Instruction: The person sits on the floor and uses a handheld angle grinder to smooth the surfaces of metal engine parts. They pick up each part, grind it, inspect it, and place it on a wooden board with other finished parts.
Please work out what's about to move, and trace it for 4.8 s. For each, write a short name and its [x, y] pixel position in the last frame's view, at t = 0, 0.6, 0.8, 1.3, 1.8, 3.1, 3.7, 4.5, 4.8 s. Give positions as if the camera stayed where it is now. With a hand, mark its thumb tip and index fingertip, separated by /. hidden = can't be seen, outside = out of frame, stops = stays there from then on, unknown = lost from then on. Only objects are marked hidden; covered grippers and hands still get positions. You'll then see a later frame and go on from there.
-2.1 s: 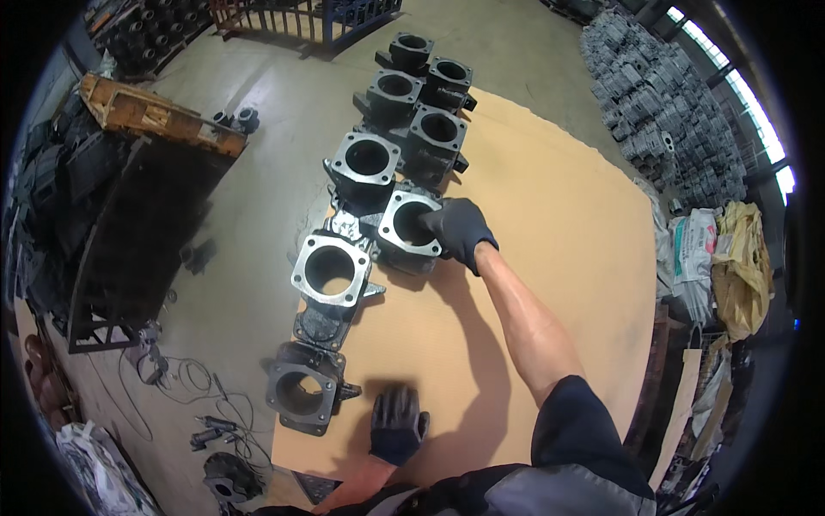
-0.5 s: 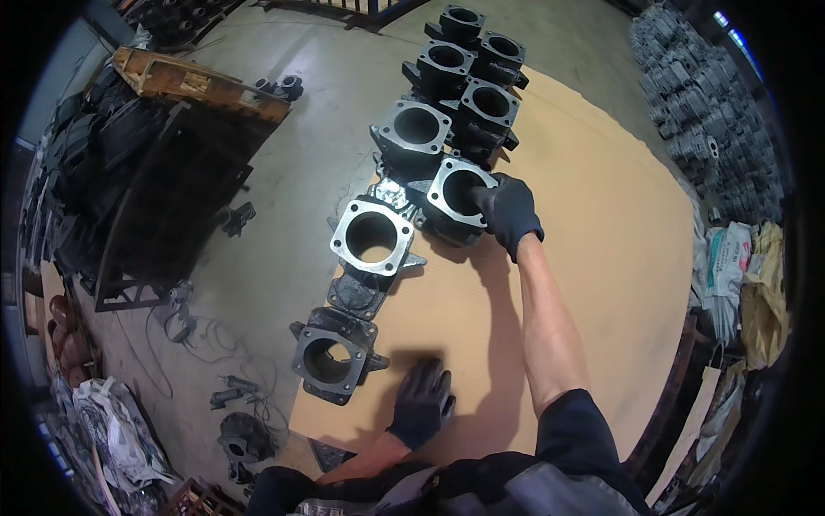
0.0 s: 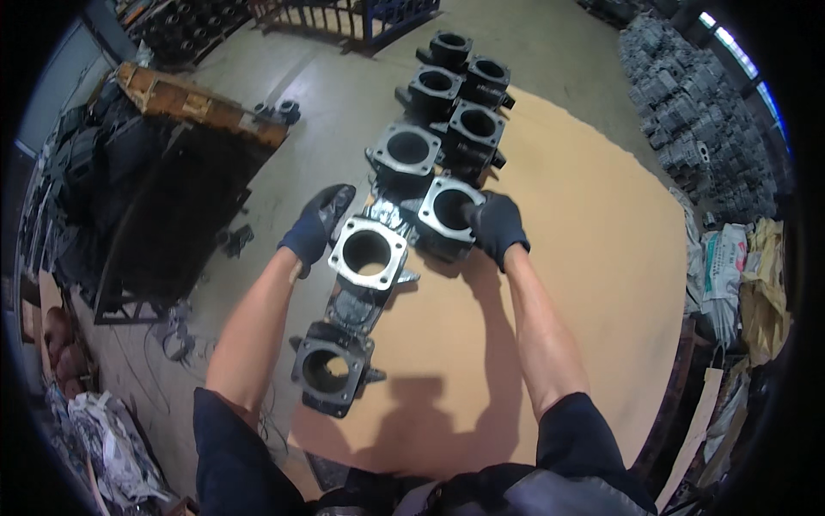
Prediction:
left hand: [349, 195]/[350, 191] [379, 225]/[396, 198] [379, 229]/[399, 199] [374, 217]/[393, 201] [376, 213]/[390, 201] outside outside outside outside
right hand: [466, 208]/[472, 203] [466, 211]/[473, 210] [468, 211]/[476, 210] [462, 207]/[474, 205] [460, 208]/[474, 206] [474, 438]/[475, 440] [410, 508]/[414, 504] [340, 514]/[341, 502] outside

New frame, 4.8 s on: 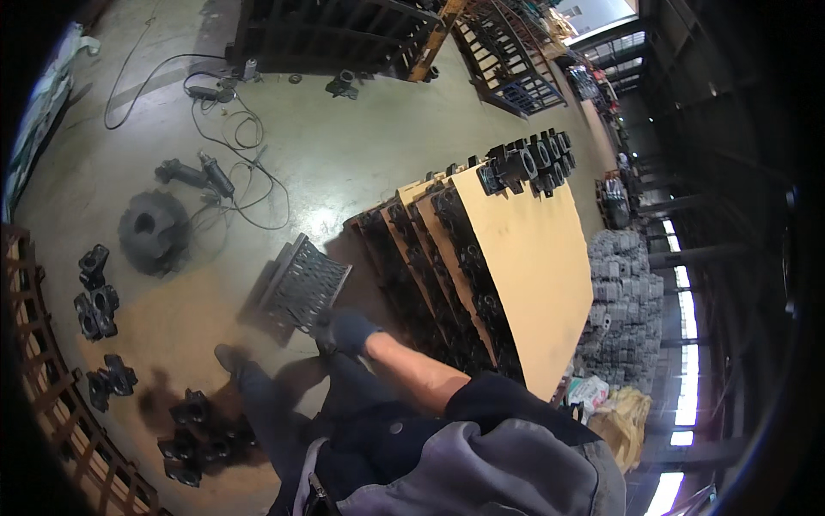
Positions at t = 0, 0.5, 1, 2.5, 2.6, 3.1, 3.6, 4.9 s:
small folding stool: [304, 286] [307, 286] [310, 294] [280, 301] stops
dark casting with oblong flange and round port: [191, 409] [191, 409] [191, 409] [191, 409] [191, 409] [197, 414] [181, 370] [146, 222]
left hand: [217, 421]/[222, 423] [174, 379]/[179, 386] [171, 349]/[176, 358] [212, 427]/[201, 433] [210, 417]/[197, 424] [217, 411]/[210, 414] [177, 379]/[179, 385] [133, 224]/[135, 229]
right hand: [315, 331]/[320, 323] [286, 320]/[297, 319] [292, 287]/[301, 294] [223, 197]/[229, 197] [228, 185]/[233, 184] [176, 175]/[168, 176] [142, 242]/[139, 239] [156, 207]/[154, 215]

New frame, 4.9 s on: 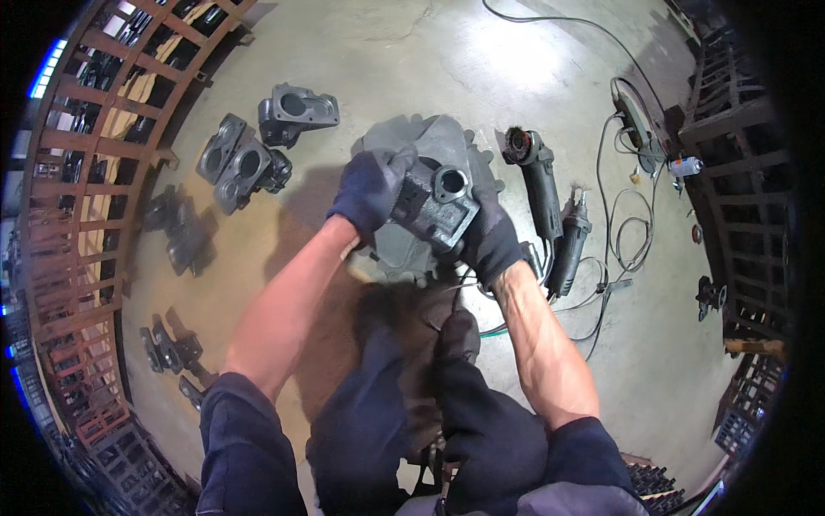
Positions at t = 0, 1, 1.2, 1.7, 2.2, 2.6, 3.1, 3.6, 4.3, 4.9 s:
dark casting with oblong flange and round port: [431, 200] [406, 193] stops
angle grinder with wire brush: [538, 181] [553, 194] [592, 184] [703, 186] [669, 202] [614, 201] [588, 197] [580, 202] [523, 201] [513, 205]
left hand: [404, 159]/[398, 165] [244, 164]/[247, 137] [386, 272]/[380, 222] [639, 341]/[617, 273] [654, 351]/[642, 309] [639, 321]/[595, 271] [625, 308]/[609, 277] [623, 321]/[617, 289] [598, 277]/[597, 263] [591, 281]/[594, 269]
right hand: [468, 190]/[451, 192] [541, 210]/[551, 216] [590, 192]/[577, 194] [721, 246]/[664, 220] [719, 178]/[649, 156] [637, 189]/[604, 187] [597, 192]/[587, 194] [597, 198]/[578, 202] [530, 240]/[547, 207] [517, 233]/[535, 200]

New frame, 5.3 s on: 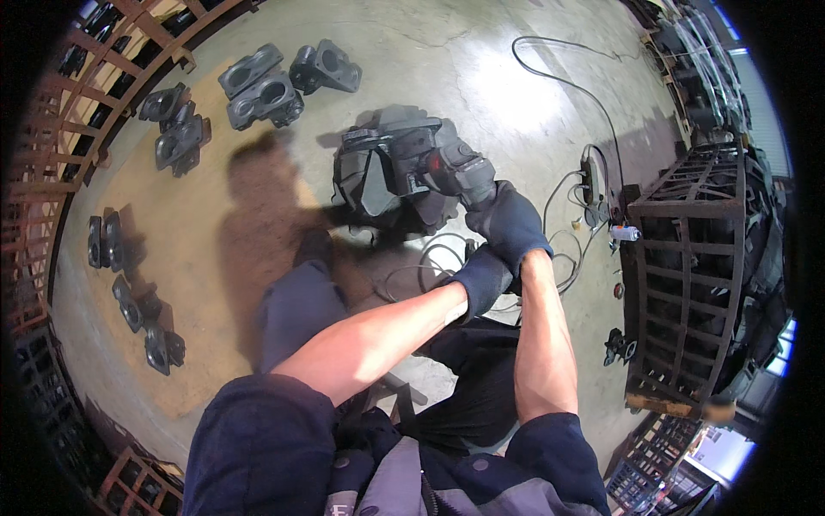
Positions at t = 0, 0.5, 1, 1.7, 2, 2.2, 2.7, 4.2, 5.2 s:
angle grinder with wire brush: [477, 192] [476, 191] [477, 188] [478, 190] [475, 191] [478, 192] [474, 193] [483, 190] [548, 205]
left hand: [522, 262]/[523, 260] [522, 260]/[525, 256] [517, 251]/[519, 253] [520, 254]/[520, 255] [520, 257]/[520, 257] [521, 260]/[520, 258] [519, 261]/[519, 257] [519, 257]/[517, 258] [556, 287]/[552, 266]
right hand: [475, 213]/[495, 200] [474, 212]/[493, 197] [475, 209]/[492, 195] [476, 211]/[493, 196] [476, 213]/[493, 197] [477, 217]/[494, 199] [473, 214]/[491, 202] [480, 212]/[497, 198] [531, 227]/[546, 213]

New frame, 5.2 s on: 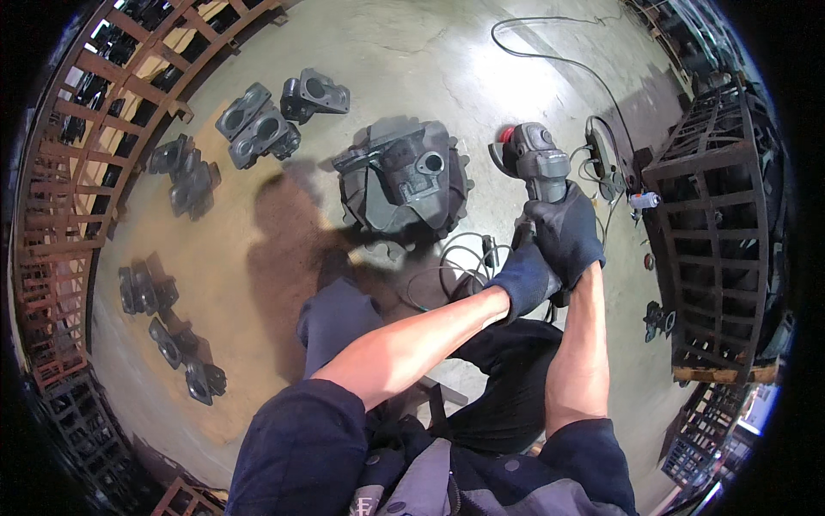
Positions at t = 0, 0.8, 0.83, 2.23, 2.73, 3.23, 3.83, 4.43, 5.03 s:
angle grinder with wire brush: [547, 188] [478, 193] [479, 193] [486, 192] [487, 191] [505, 188] [571, 182] [517, 167] [496, 163]
left hand: [569, 271]/[563, 250] [532, 248]/[537, 242] [532, 249]/[537, 243] [533, 248]/[539, 240] [535, 252]/[539, 241] [551, 255]/[552, 249] [567, 272]/[544, 243] [509, 211]/[488, 198] [492, 210]/[478, 212]
right hand: [532, 214]/[547, 197] [484, 216]/[497, 195] [484, 216]/[497, 195] [489, 214]/[504, 195] [490, 211]/[503, 196] [504, 211]/[519, 195] [561, 192]/[557, 181] [529, 223]/[536, 224] [515, 250]/[519, 253]

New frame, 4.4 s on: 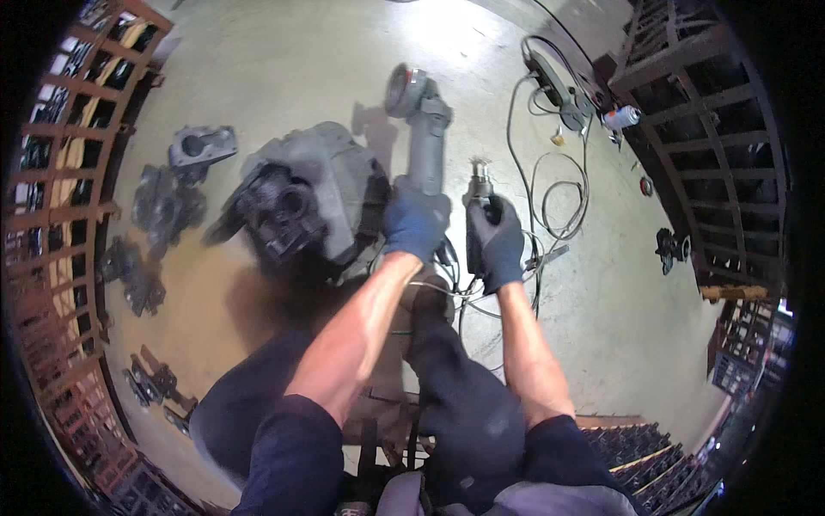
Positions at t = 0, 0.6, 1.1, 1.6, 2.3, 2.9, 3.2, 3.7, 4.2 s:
straight die grinder: [480, 222] [492, 221] [515, 262] [328, 343] [271, 292] [274, 288] [271, 292] [275, 290] [271, 280]
left hand: [444, 198]/[414, 188] [438, 190]/[423, 196] [501, 300]/[485, 293] [366, 403]/[372, 410] [265, 330]/[289, 349] [266, 328]/[290, 350] [259, 317]/[289, 345] [257, 287]/[283, 299] [261, 308]/[286, 332]
right hand: [472, 207]/[487, 199] [478, 229]/[486, 229] [515, 260]/[502, 257] [341, 270]/[319, 289] [300, 238]/[279, 261] [313, 224]/[275, 248] [308, 228]/[281, 251] [317, 226]/[281, 251] [311, 223]/[266, 237]

